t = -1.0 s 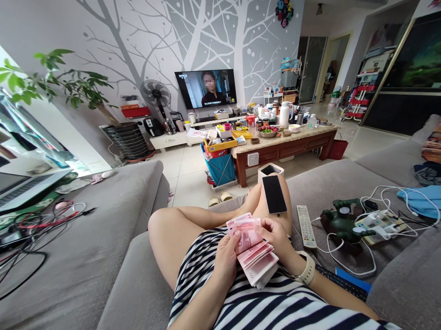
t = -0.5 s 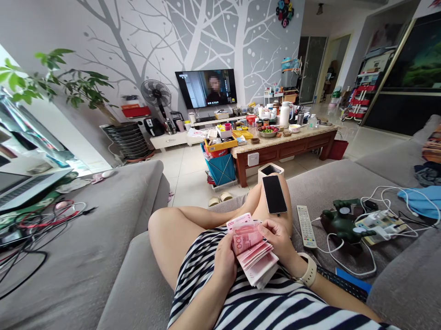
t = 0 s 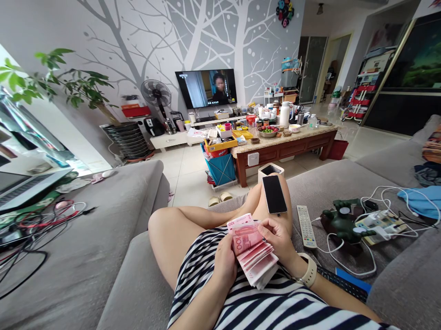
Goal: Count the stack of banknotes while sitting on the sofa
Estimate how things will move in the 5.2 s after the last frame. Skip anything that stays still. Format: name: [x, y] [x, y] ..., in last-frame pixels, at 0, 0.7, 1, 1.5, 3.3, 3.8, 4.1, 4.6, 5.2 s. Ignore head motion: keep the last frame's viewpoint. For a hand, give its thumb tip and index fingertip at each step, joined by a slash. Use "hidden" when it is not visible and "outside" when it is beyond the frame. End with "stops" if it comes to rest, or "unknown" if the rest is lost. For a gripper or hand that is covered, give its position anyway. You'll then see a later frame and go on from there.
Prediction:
stack of banknotes: [252, 249] [252, 250] [254, 251] [255, 251] [239, 230] [244, 224] [248, 229] [257, 232] [258, 235]
left hand: [238, 232]/[247, 230] [236, 231]/[242, 234] [239, 230]/[245, 233] [240, 230]/[246, 238] [228, 225]/[239, 221] [248, 236]/[247, 227] [253, 239]/[253, 239] [255, 240]/[257, 238] [255, 245]/[254, 240]
right hand: [259, 227]/[259, 233] [258, 227]/[260, 236] [255, 227]/[260, 230] [256, 226]/[259, 233] [250, 239]/[247, 219] [246, 222]/[241, 219] [248, 227]/[243, 228] [259, 223]/[251, 222] [258, 230]/[252, 226]

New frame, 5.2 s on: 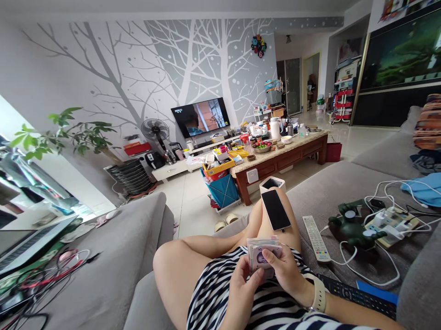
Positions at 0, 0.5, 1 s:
stack of banknotes: [264, 256] [259, 252] [248, 247]
left hand: [262, 268]/[261, 261] [256, 263]/[264, 261] [244, 258]/[251, 252]
right hand: [263, 250]/[256, 247] [257, 261]/[253, 247] [255, 257]/[255, 256]

